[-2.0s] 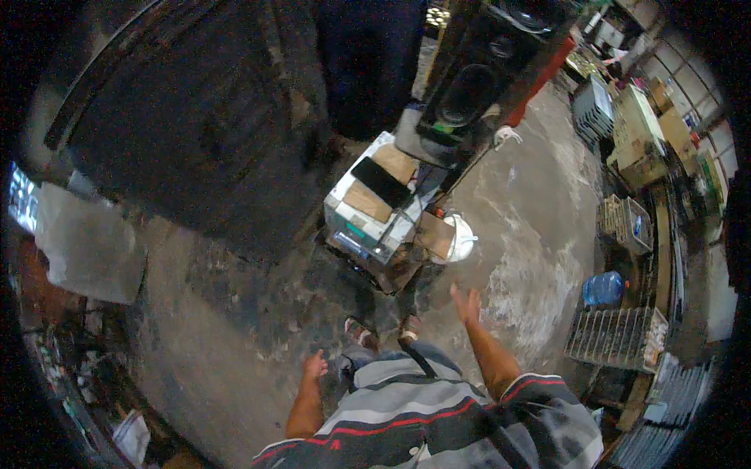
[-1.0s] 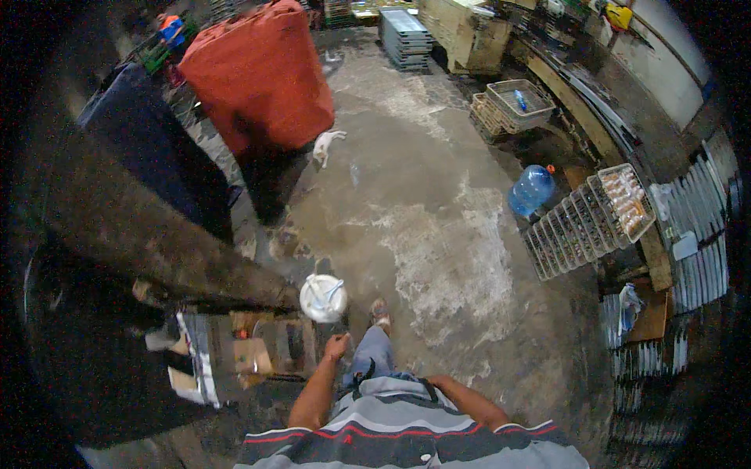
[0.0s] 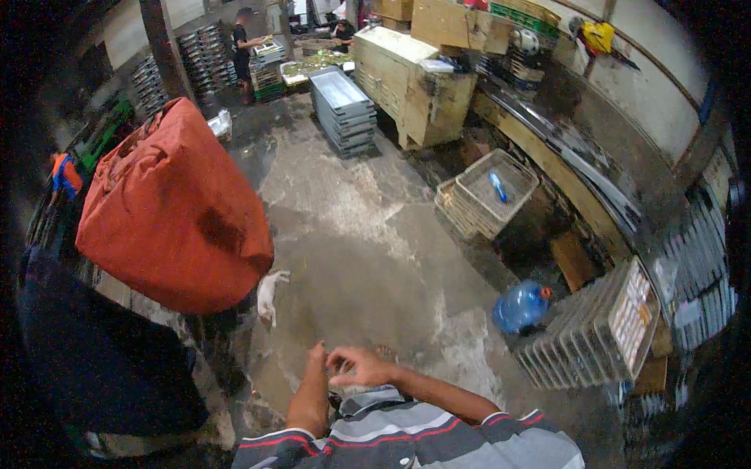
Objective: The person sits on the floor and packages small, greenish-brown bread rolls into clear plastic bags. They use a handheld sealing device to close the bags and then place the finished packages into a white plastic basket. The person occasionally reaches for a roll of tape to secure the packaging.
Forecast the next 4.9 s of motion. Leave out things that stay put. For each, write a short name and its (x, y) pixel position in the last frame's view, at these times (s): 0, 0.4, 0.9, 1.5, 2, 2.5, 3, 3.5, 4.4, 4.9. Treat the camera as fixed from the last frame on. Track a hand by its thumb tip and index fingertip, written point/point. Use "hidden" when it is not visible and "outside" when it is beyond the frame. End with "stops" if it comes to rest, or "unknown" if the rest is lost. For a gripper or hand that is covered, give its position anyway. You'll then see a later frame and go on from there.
left hand: (319, 343)/(328, 355) (323, 321)/(326, 336) (306, 205)/(310, 217) (285, 170)/(289, 180) (279, 131)/(280, 139) (279, 111)/(279, 118) (286, 95)/(285, 101) (299, 79)/(297, 84) (344, 66)/(341, 67) (350, 59)/(349, 62)
right hand: (335, 382)/(331, 364) (313, 280)/(310, 264) (287, 172)/(287, 169) (278, 116)/(276, 117) (273, 83)/(273, 85) (279, 69)/(279, 69) (286, 62)/(285, 63) (297, 44)/(297, 44) (349, 48)/(354, 51) (375, 48)/(378, 50)

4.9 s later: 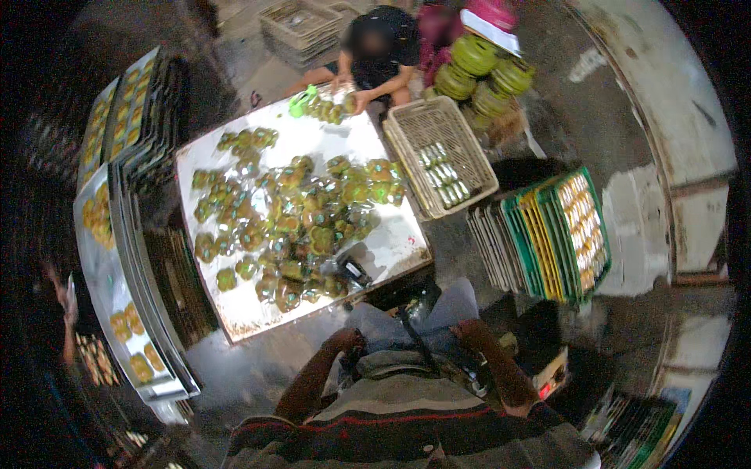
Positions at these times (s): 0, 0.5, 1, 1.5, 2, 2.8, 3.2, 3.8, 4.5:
bagged green-brown bread roll: hidden hidden (320, 239) (320, 239) (320, 239) (318, 197) (341, 199) (359, 223) (390, 253)
low stool with black padded seat: (411, 311) (411, 311) (409, 321) (390, 307) hidden hidden hidden hidden hidden
left hand: (361, 346)/(356, 343) (415, 350)/(411, 357) (340, 260)/(342, 270) (330, 260)/(328, 268) (308, 227)/(292, 234) (316, 175)/(284, 177) (344, 180)/(322, 171) (345, 223)/(325, 219) (387, 258)/(376, 252)
right hand: (454, 330)/(461, 329) (466, 302)/(477, 299) (420, 323)/(396, 306) (412, 317)/(398, 310) (398, 294)/(393, 290) (384, 241)/(393, 218) (382, 241)/(393, 218) (385, 237)/(391, 214) (386, 259)/(388, 237)

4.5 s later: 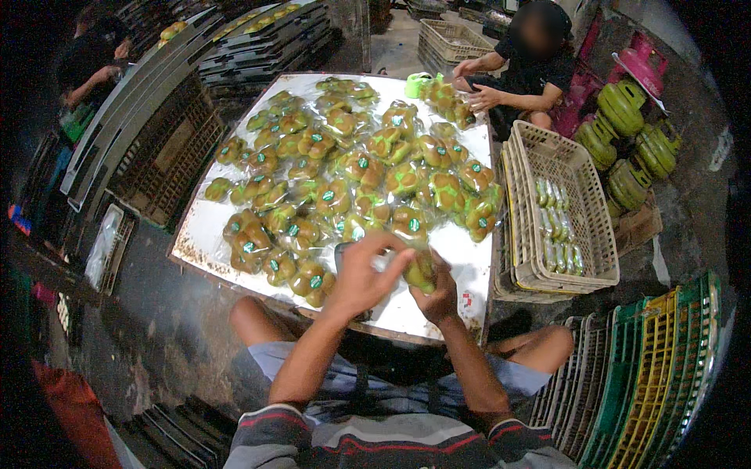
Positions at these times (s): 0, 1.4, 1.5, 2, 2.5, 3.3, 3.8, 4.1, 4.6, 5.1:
bagged green-brown bread roll: (419, 269) (387, 337) (385, 342) (379, 347) (377, 355) (336, 326) (332, 324) (358, 333) (380, 268) (368, 274)
bagged green-brown bread roll: (368, 215) (368, 215) (368, 215) (368, 215) (368, 215) (368, 215) (368, 215) (368, 215) (363, 213) (353, 208)
left hand: (404, 259)/(393, 238) (367, 300)/(388, 297) (374, 307)/(393, 302) (389, 329)/(384, 325) (368, 321)/(367, 323) (323, 323)/(330, 313) (342, 335)/(334, 308) (363, 340)/(364, 317) (362, 239)/(352, 214) (343, 227)/(332, 208)
right hand: (407, 287)/(432, 248) (418, 302)/(441, 277) (403, 315)/(421, 285) (407, 315)/(398, 299) (381, 321)/(392, 317) (353, 297)/(359, 305) (360, 324)/(369, 331) (367, 326)/(381, 315) (374, 292)/(388, 267) (371, 299)/(391, 269)

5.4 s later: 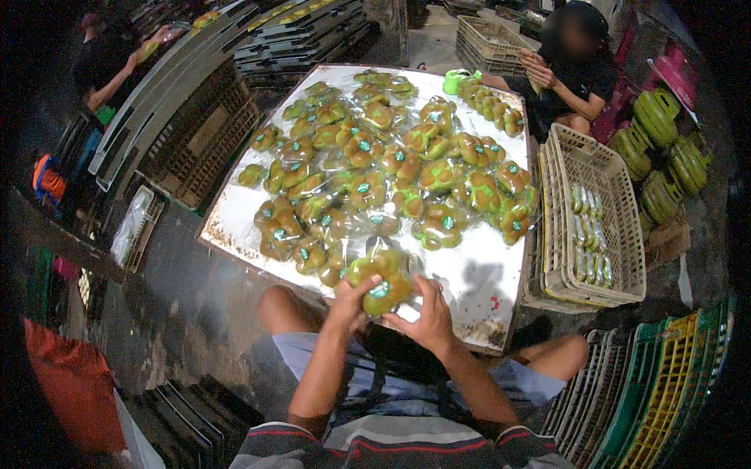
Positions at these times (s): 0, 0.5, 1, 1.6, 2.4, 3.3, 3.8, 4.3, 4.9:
bagged green-brown bread roll: (380, 280) (415, 334) (405, 329) (415, 330) (397, 346) (350, 317) (359, 315) (389, 314) (395, 318)
left hand: (378, 275)/(376, 262) (407, 335)/(418, 315) (404, 314)/(414, 304) (411, 308)/(403, 286) (394, 313)/(391, 314) (347, 318)/(348, 304) (367, 323)/(366, 301) (396, 331)/(394, 301) (399, 334)/(402, 305)
right hand: (388, 318)/(421, 275) (428, 306)/(437, 307) (437, 309)/(438, 309) (431, 313)/(419, 309) (408, 311)/(418, 316) (382, 311)/(390, 314) (390, 320)/(397, 325) (394, 323)/(412, 325) (405, 336)/(419, 333)

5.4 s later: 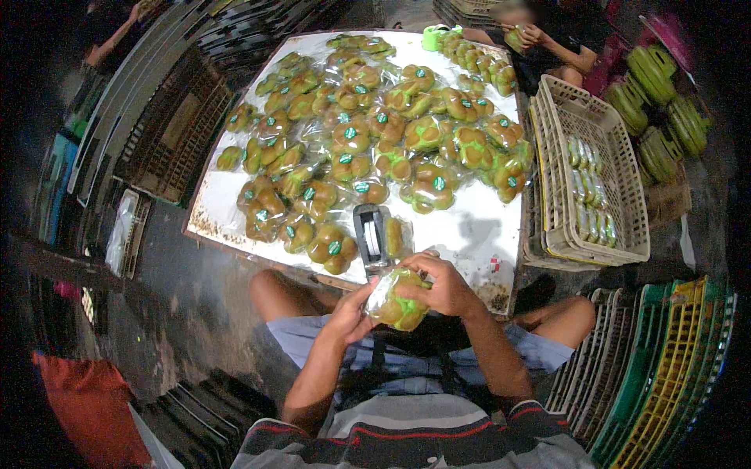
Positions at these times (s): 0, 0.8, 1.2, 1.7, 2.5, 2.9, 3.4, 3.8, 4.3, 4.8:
bagged green-brown bread roll: (399, 299) hidden hidden (413, 236) stops
bagged green-brown bread roll: (431, 186) (434, 183) (419, 250) (445, 353) (409, 316) (409, 312) (416, 317) (409, 318) (380, 315) (353, 291)
left hand: (370, 273)/(390, 276) (454, 207)/(430, 169) (423, 262)/(400, 233) (394, 288)/(420, 291) (415, 298)/(419, 287) (390, 267)/(413, 266) (425, 302)/(422, 281) (407, 287)/(406, 290) (380, 293)/(376, 292) (339, 288)/(349, 279)
right hand: (400, 294)/(404, 267) (450, 232)/(449, 230) (443, 257)/(444, 242) (427, 288)/(437, 291) (446, 274)/(447, 247) (439, 274)/(454, 252) (443, 285)/(427, 269) (421, 287)/(426, 279) (395, 310)/(400, 303) (377, 260)/(384, 267)

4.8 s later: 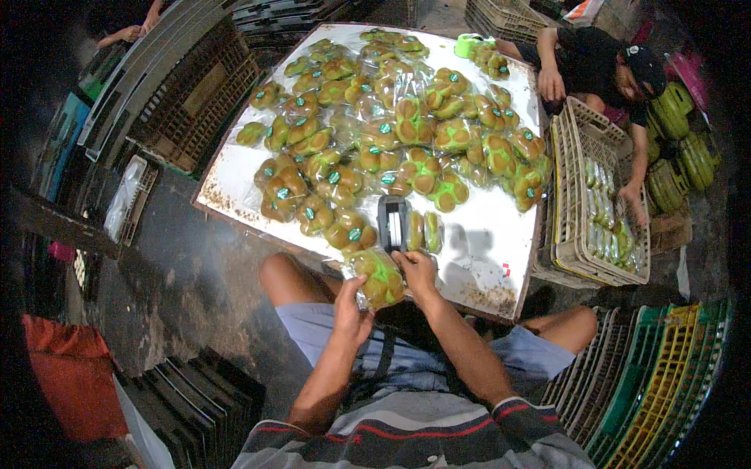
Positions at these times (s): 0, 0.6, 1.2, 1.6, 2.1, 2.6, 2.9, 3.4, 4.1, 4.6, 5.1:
bagged green-brown bread roll: (377, 278) (393, 279) (471, 222) (448, 232) stops
bagged green-brown bread roll: (420, 170) (420, 170) (423, 171) (454, 187) (456, 287) (448, 294) (454, 291) (446, 306) (411, 305) (378, 282) (383, 283)
left hand: (357, 276)/(366, 268) (399, 300)/(395, 267) (414, 181)/(400, 182) (451, 181)/(433, 172) (437, 245)/(439, 250) (434, 260)/(444, 257) (447, 267)/(438, 244) (445, 285)/(438, 288) (411, 282)/(402, 287) (362, 277)/(369, 267) (390, 295)/(384, 263)
right hand: (393, 252)/(398, 261) (400, 293)/(412, 294) (456, 241)/(477, 221) (443, 246)/(483, 217) (474, 255)/(465, 258) (458, 274)/(484, 245) (462, 273)/(448, 269) (458, 269)/(460, 266) (419, 298)/(419, 289) (392, 254)/(397, 259) (397, 292)/(410, 296)

